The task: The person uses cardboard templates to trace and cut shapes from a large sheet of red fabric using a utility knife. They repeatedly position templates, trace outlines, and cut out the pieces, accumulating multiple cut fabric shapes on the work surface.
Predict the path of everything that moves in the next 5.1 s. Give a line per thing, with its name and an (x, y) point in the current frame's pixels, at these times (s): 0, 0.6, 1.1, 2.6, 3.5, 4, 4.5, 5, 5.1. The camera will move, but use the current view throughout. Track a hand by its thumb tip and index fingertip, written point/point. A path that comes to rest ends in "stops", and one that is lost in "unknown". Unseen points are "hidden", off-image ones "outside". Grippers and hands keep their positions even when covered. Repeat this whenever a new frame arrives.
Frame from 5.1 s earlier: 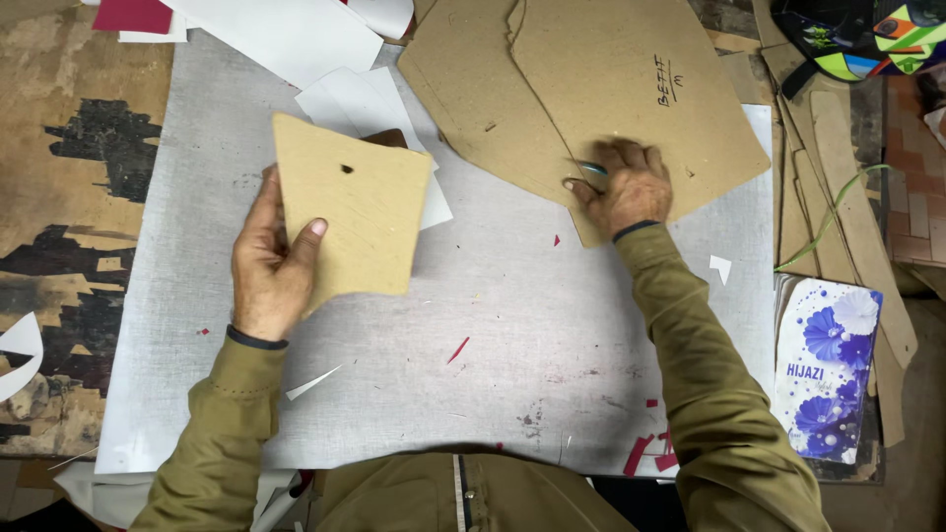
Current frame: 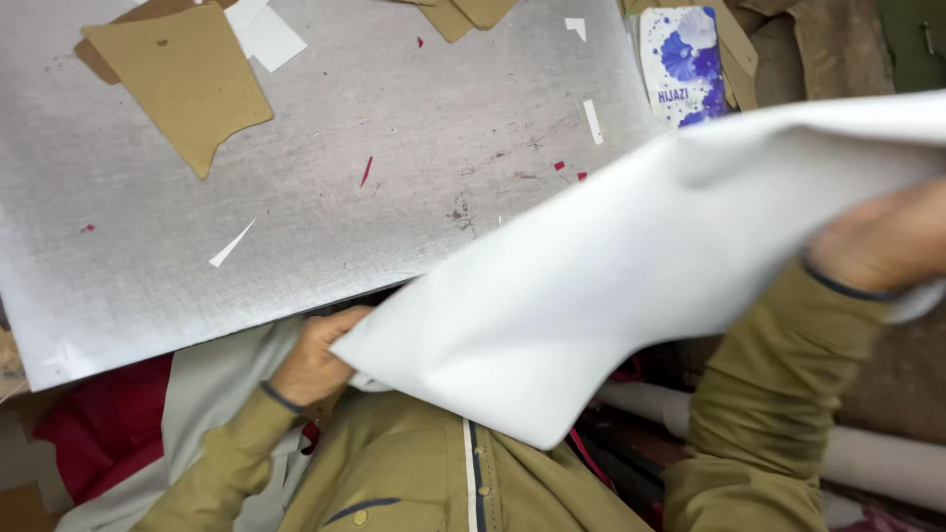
large red fabric sheet with white backing: (606, 266) (433, 212) (242, 227) (193, 301) (190, 308) (92, 336) (372, 198) (315, 169) (315, 167)
left hand: (374, 348)/(388, 320) (224, 378)/(204, 345) (97, 290)/(5, 177) outside (25, 399)/outside outside (341, 244)/(285, 188) (283, 227)/(212, 191) (282, 225)/(219, 192)
right hand: (889, 57)/outside (539, 232)/(596, 201) (467, 127)/(493, 86) unknown

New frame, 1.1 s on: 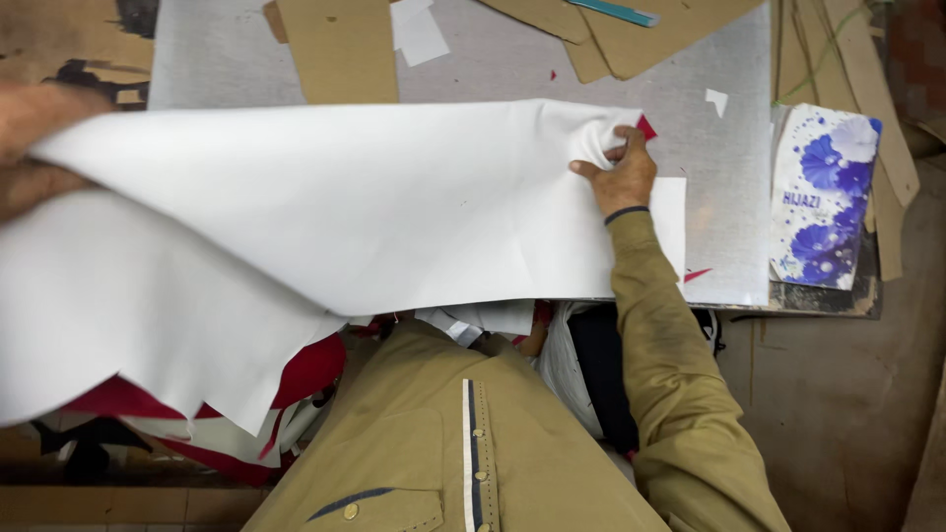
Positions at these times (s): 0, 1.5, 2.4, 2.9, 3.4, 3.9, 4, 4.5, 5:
large red fabric sheet with white backing: (340, 207) (314, 253) (347, 255) (308, 274) (484, 223) (451, 185) (450, 181) (473, 188) (481, 180)
left hand: (209, 218)/(178, 102) outside (126, 278)/(38, 244) outside (418, 239)/(388, 173) (374, 206)/(328, 156) (374, 205)/(333, 159) (391, 216)/(378, 180) (382, 215)/(383, 183)

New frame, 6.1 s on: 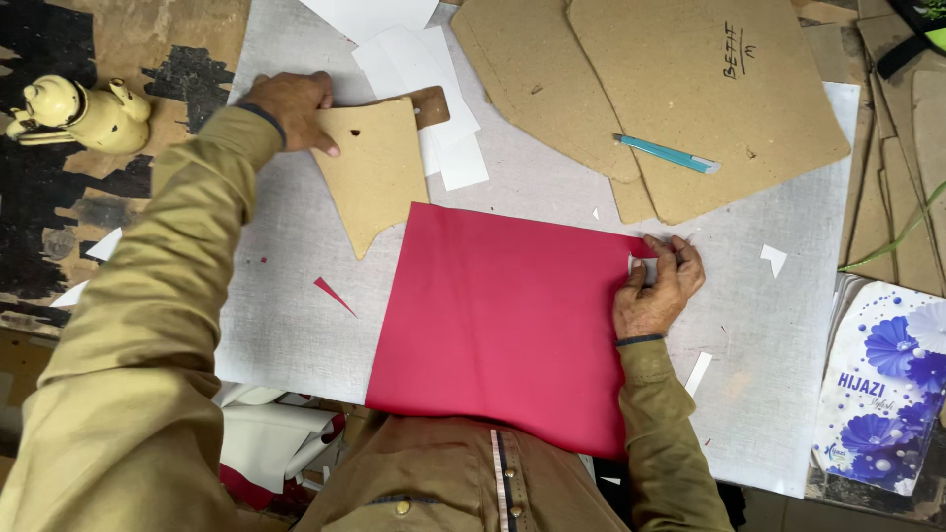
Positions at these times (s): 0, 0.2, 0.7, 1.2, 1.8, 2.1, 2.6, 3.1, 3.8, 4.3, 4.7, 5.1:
small tan cardboard template: (372, 166) (338, 110) (512, 330) (550, 277) (561, 270) (558, 270) (560, 269) (560, 275) (573, 294) (575, 297) (561, 302) (554, 305)
large red fabric sheet with white backing: (506, 325) (506, 321) (513, 352) stops
teal utility knife: (665, 152) (665, 152) (665, 152) (665, 152) (665, 152) (665, 152) (665, 152) (631, 153) (662, 281) (656, 304) (620, 283) (618, 286)
left hand: (338, 158)/(329, 108) (289, 91)/(299, 76) (449, 299)/(469, 307) (476, 258)/(497, 244) (484, 254)/(499, 238) (483, 255)/(497, 243) (484, 249)/(498, 237) (505, 283)/(492, 259) (539, 301)/(630, 255) (538, 297)/(627, 250) (539, 295)/(634, 244) (544, 299)/(636, 246)
right hand: (639, 267)/(646, 240) (652, 275)/(663, 256) (536, 396)/(549, 354) (601, 331)/(598, 311) (596, 326)/(606, 302) (600, 326)/(606, 307) (604, 321)/(608, 302) (646, 167)/(637, 150) (651, 292)/(663, 266) (653, 305)/(651, 283) (628, 270)/(644, 258) (629, 267)/(647, 257)

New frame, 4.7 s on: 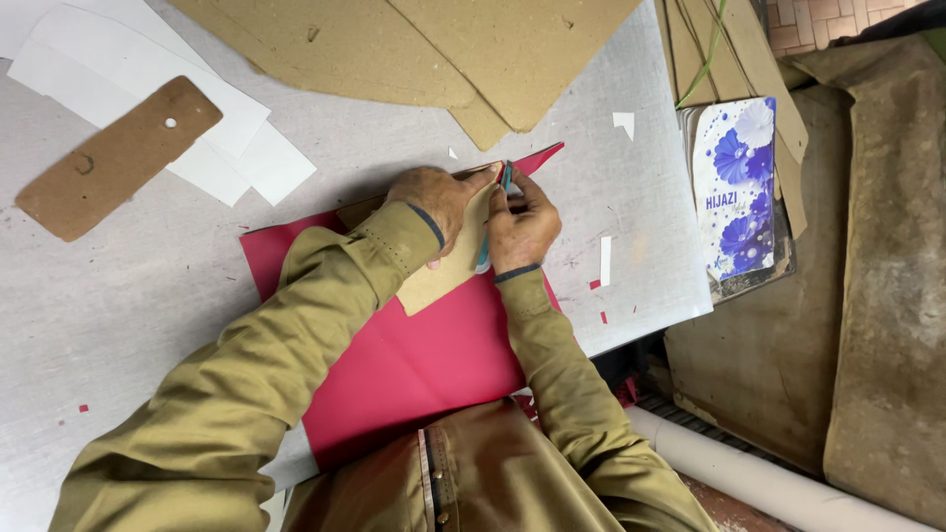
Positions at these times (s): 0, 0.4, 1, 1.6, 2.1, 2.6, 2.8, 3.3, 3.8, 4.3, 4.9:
small tan cardboard template: (451, 259) (448, 265) (457, 256) (462, 249) (447, 225) (478, 224) (487, 229) (462, 236) (455, 228) (450, 223) (438, 231)
teal utility knife: (495, 207) (495, 210) (507, 251) (532, 283) (413, 281) (370, 241) (372, 247) (419, 341) (427, 342) (442, 298) (592, 214)
left hand: (427, 257)/(491, 162) (434, 258)/(493, 162) (434, 256)/(489, 163) (428, 258)/(487, 170) (399, 202)/(468, 194) (434, 202)/(471, 194) (474, 202)/(460, 179) (472, 202)/(458, 182) (404, 254)/(433, 206) (397, 281)/(427, 206) (386, 284)/(423, 211)
right hand: (496, 191)/(506, 171) (496, 187)/(507, 169) (501, 239)/(500, 212) (525, 286)/(518, 261) (412, 296)/(397, 265) (359, 242)/(357, 233) (367, 252)/(356, 238) (415, 344)/(410, 316) (433, 343)/(416, 319) (444, 314)/(408, 309) (603, 218)/(581, 210)

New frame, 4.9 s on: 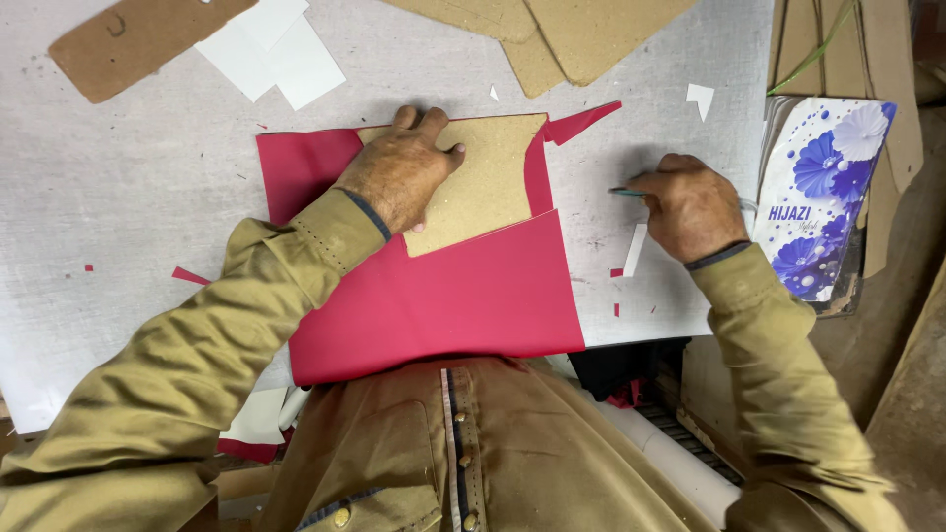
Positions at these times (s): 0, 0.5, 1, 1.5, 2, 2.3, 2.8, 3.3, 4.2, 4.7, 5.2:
small tan cardboard template: (470, 177) (467, 179) (494, 88) (494, 88) (494, 88) (478, 82) outside (452, 246) (443, 210) (470, 226) (469, 203)
large red fabric sheet with white backing: (443, 296) (443, 296) (443, 296) (421, 290) (403, 255) (394, 238) (395, 228) (375, 267) stops
teal utility knife: (643, 194) (643, 121) (601, 139) (573, 265) (564, 211) (568, 81) (794, 86) (541, 261) (530, 236) (462, 337) (532, 273)
white-backed cut fabric panel: hidden hidden outside (468, 6) stops
left hand: (405, 220)/(459, 152) (439, 182)/(447, 102) (429, 113)/(476, 15) (323, 254)/(277, 219) (266, 176)/(247, 166) (268, 133)/(234, 117) (268, 135)/(244, 131) (392, 290)/(367, 199) (375, 215)/(373, 163) (413, 238)/(406, 214) (411, 196)/(428, 174)
right hand: (653, 202)/(631, 187) (611, 124)/(625, 100) (600, 146)/(605, 133) (544, 258)/(569, 238) (545, 197)/(557, 193) (523, 107)/(575, 67) (799, 42)/(800, 33) (515, 253)/(540, 223) (493, 246)/(532, 203) (435, 356)/(436, 350) (522, 267)/(523, 236)

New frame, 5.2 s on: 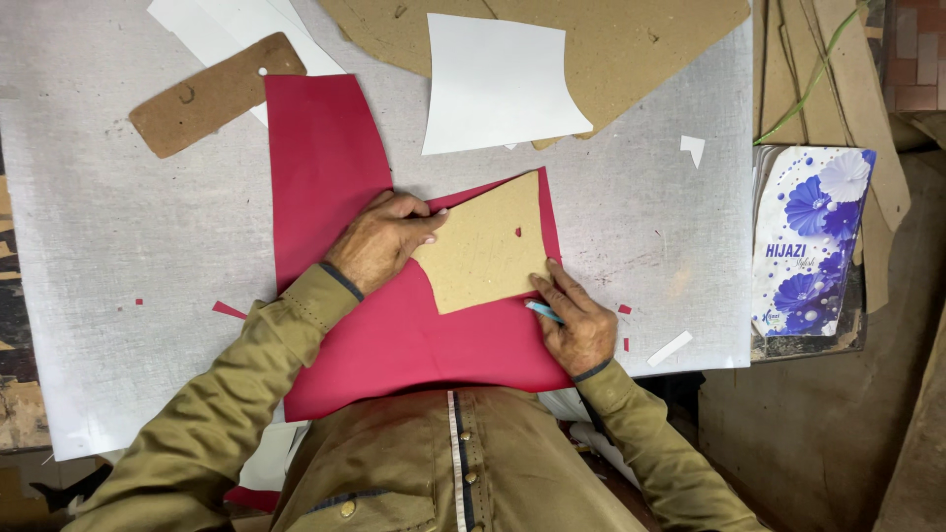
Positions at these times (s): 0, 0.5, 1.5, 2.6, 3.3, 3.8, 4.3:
small tan cardboard template: (485, 245) (483, 250) (478, 246) (509, 230) (497, 253) stops
teal utility knife: (544, 310) (540, 309) (538, 303) (426, 209) (583, 235) (552, 217) (555, 307)
left hand: (432, 238)/(448, 218) (397, 245)/(422, 223) (383, 243)/(408, 221) (467, 290)/(458, 272) (471, 260)/(510, 212) (475, 269)/(533, 199) (469, 279)/(530, 199)
right hand: (535, 304)/(536, 275) (536, 303)/(537, 287) (551, 299)/(533, 273) (420, 219)/(390, 205) (577, 221)/(580, 204) (546, 205)/(554, 183) (551, 307)/(550, 278)

